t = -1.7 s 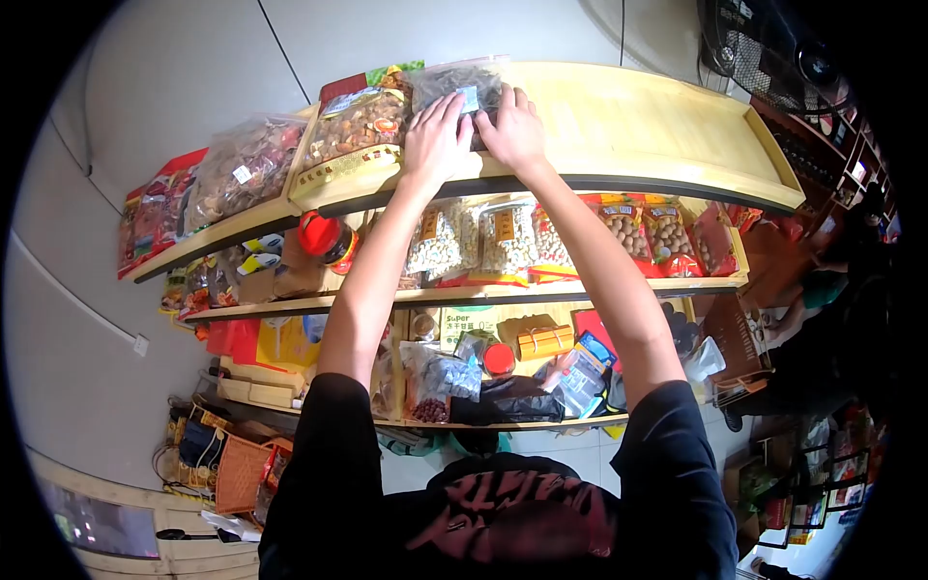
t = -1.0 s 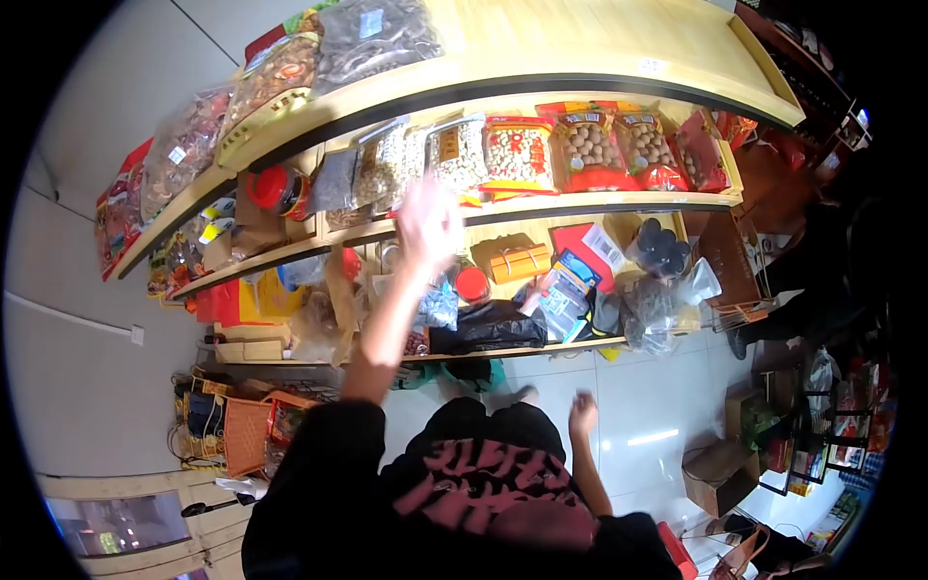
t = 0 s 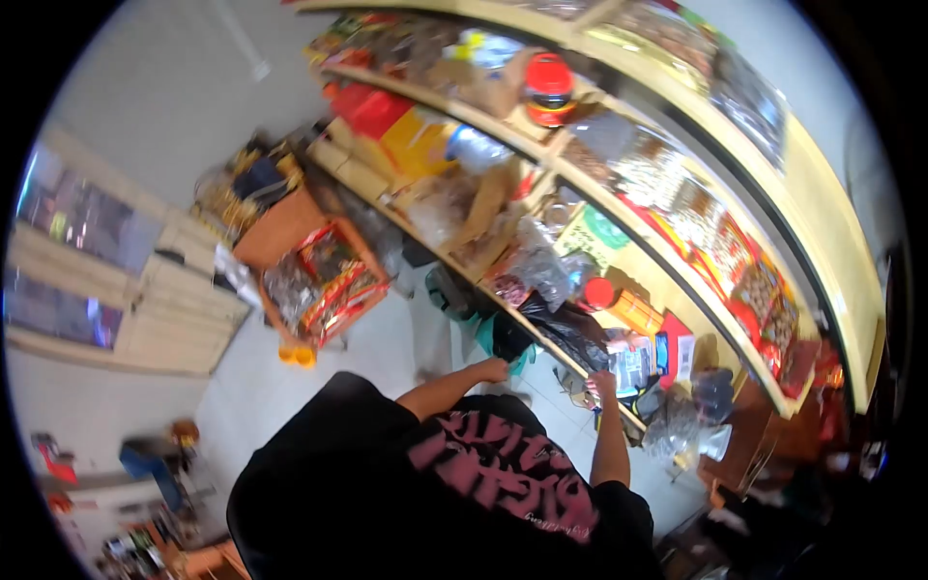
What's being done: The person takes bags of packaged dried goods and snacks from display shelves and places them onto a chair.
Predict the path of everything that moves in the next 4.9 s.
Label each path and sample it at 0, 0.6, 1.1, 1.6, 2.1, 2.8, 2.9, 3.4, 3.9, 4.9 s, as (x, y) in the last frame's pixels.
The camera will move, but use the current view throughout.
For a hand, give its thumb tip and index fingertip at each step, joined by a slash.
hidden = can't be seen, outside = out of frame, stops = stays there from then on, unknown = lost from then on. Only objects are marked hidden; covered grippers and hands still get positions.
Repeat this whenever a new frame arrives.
clear bag of dark dried strips: (291, 291) (291, 291) (291, 291) (291, 291) (292, 287) (295, 297) (301, 304) (320, 327) (384, 341) (488, 433)
left hand: (504, 376)/(502, 373) (330, 391)/(332, 399) (349, 420)/(354, 423) (307, 346)/(312, 348) (285, 297)/(279, 307) (282, 306)/(285, 312) (284, 315)/(291, 320) (298, 326)/(314, 328) (363, 328)/(373, 336) (503, 428)/(493, 430)
right hand: (588, 371)/(588, 375) (474, 370)/(476, 371) (388, 338)/(393, 337) (381, 299)/(385, 298) (302, 283)/(308, 279) (289, 293)/(302, 283) (293, 298)/(307, 289) (309, 316)/(326, 317) (383, 338)/(393, 350) (504, 450)/(493, 455)

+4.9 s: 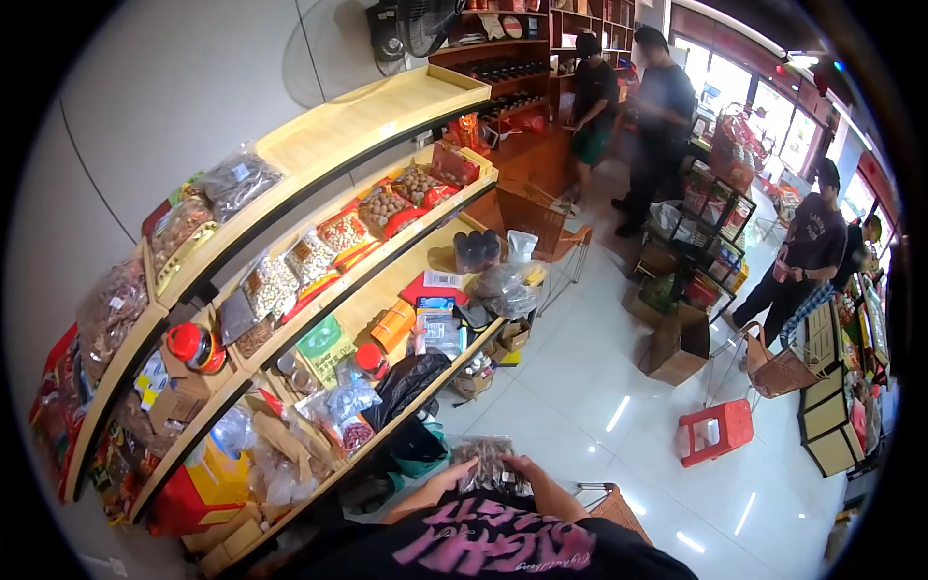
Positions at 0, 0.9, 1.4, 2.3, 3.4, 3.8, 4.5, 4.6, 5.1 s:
clear bag of dark dried strips: (486, 467) (412, 291) (302, 126) (300, 141) (300, 138) (300, 137) (295, 147) stops
left hand: (476, 453)/(482, 462) (406, 322)/(399, 319) (282, 128)/(277, 137) (293, 143)/(266, 141) (300, 150)/(285, 132) (300, 148)/(286, 133) (445, 545)/(441, 544) (487, 567)/(484, 566) (452, 538)/(449, 536)
right hand: (497, 451)/(507, 461) (443, 309)/(448, 290) (329, 121)/(329, 110) (317, 124)/(324, 125) (312, 128)/(321, 125) (313, 128)/(321, 125) (321, 121)/(330, 104) (331, 128)/(337, 114) (434, 472)/(437, 470)

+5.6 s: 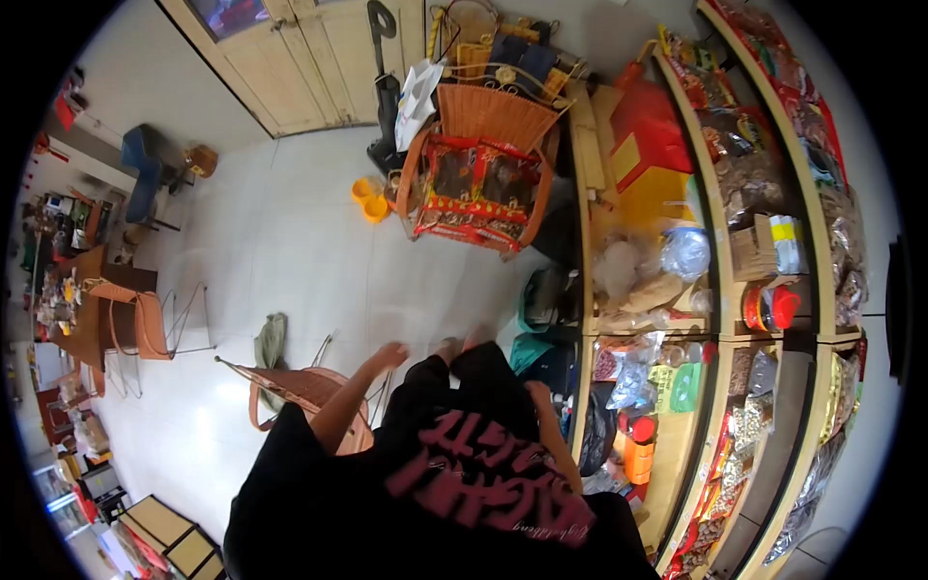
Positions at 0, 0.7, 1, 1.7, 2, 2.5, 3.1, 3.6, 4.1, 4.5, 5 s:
red bag of dried bamboo shoots: (508, 181) (508, 181) (508, 181) (508, 181) (500, 177) (503, 179) (487, 181) (510, 162) (609, 314) (588, 447) (620, 499)
left hand: (408, 354)/(406, 353) (690, 67)/(711, 96) (654, 42)/(665, 43) (477, 185)/(465, 184) (482, 180)/(470, 181) (496, 189)/(487, 191) (480, 185)/(476, 189) (505, 176)/(502, 171) (583, 310)/(597, 300) (567, 428)/(580, 423) (612, 491)/(615, 483)
right hand: (523, 382)/(523, 381) (545, 269)/(542, 273) (543, 293)/(545, 293) (518, 187)/(520, 188) (510, 178)/(526, 172) (511, 184)/(519, 190) (504, 189)/(514, 185) (525, 190)/(552, 188) (576, 361)/(598, 370) (542, 479)/(544, 481) (585, 521)/(583, 520)

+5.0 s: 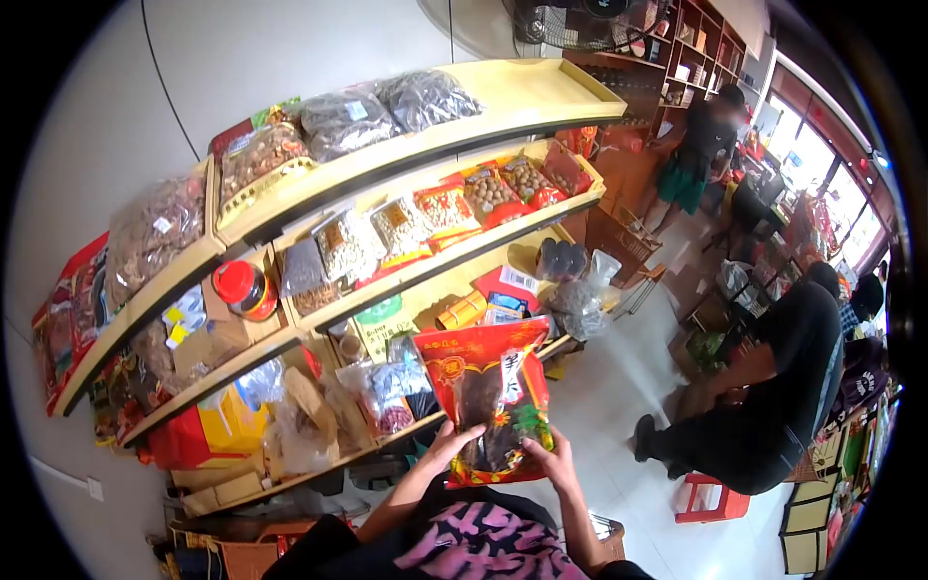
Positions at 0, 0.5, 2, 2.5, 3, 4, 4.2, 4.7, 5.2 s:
red bag of dried bamboo shoots: (490, 402) (509, 304) (499, 84) (498, 85) (489, 88) (493, 82) stops
left hand: (483, 428)/(478, 410) (489, 352)/(486, 333) (512, 97)/(508, 88) (513, 111)/(506, 92) (501, 331)/(499, 323) (487, 528)/(486, 526) (493, 556)/(495, 552) (536, 559)/(538, 556) outside/(474, 577)
right hand: (527, 439)/(530, 428) (553, 338)/(550, 333) (526, 78)/(526, 82) (525, 81)/(520, 83) (534, 79)/(532, 74) (517, 399)/(523, 400) (512, 415)/(518, 413) (426, 488)/(426, 486) (387, 502)/(390, 500)

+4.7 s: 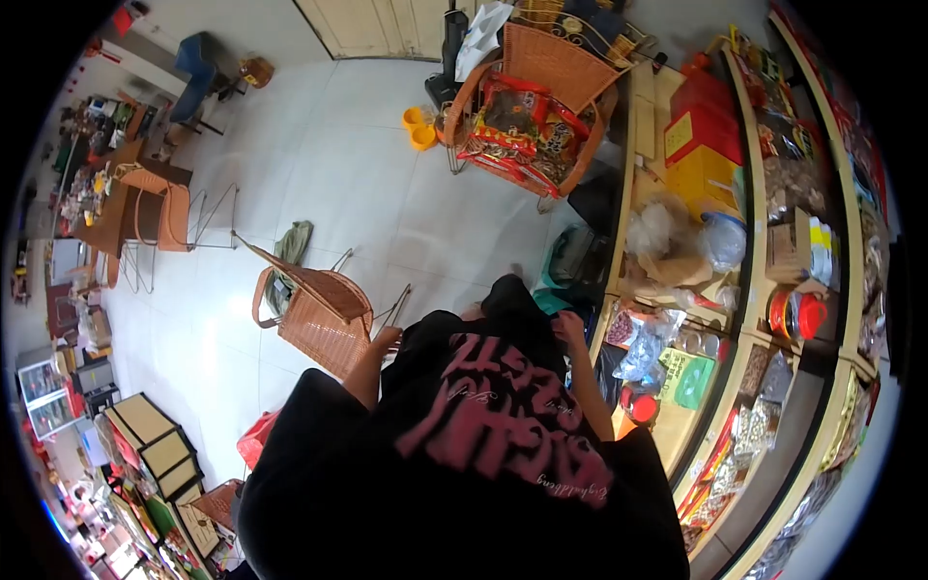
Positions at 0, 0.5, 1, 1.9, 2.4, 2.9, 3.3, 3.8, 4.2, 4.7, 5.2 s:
red bag of dried bamboo shoots: (510, 115) (510, 115) (510, 115) (511, 113) (503, 125) (507, 150) (546, 188) (578, 400) (561, 463) (616, 550) outside
left hand: (404, 328)/(403, 330) (434, 261)/(435, 266) (462, 175)/(460, 180) (493, 113)/(480, 117) (477, 134)/(472, 138) (478, 163)/(478, 161) (520, 189)/(524, 185) (556, 368)/(563, 373) (557, 420)/(569, 425) (616, 510)/(621, 509) outside
right hand: (556, 310)/(555, 309) (566, 262)/(565, 265) (566, 206)/(565, 211) (527, 115)/(537, 123) (513, 131)/(517, 134) (516, 167)/(515, 171) (525, 218)/(525, 230) (525, 415)/(540, 397) (500, 449)/(519, 461) (561, 546)/(563, 560) outside

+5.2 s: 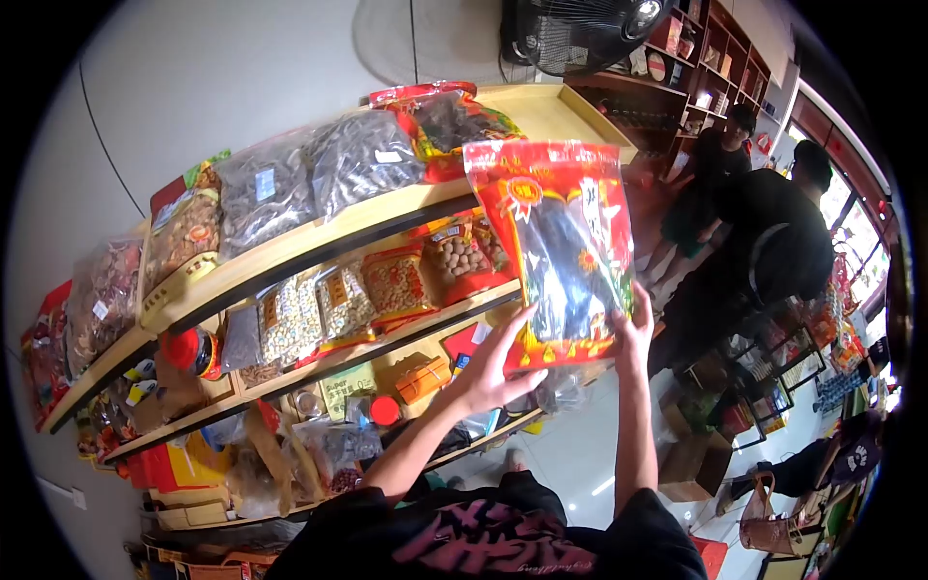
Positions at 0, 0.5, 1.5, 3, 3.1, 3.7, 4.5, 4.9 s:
red bag of dried bamboo shoots: (450, 123) (450, 123) (450, 123) (492, 112) (512, 109) (545, 112) (519, 121) (519, 121)
red bag of dried bamboo shoots: (558, 254) (575, 128) (567, 109) (581, 110) (581, 110) (581, 110) (581, 110) hidden
left hand: (542, 370)/(533, 303) (590, 161)/(582, 133) (579, 131)/(565, 109) (517, 141)/(501, 118) (539, 140)/(524, 116) (562, 136)/(544, 119) outside outside
right hand: (616, 308)/(629, 281) (633, 139)/(631, 137) (613, 107)/(613, 105) (534, 122)/(532, 99) (553, 115)/(553, 92) (600, 125)/(612, 108) (499, 477)/(492, 481) (453, 511)/(450, 511)

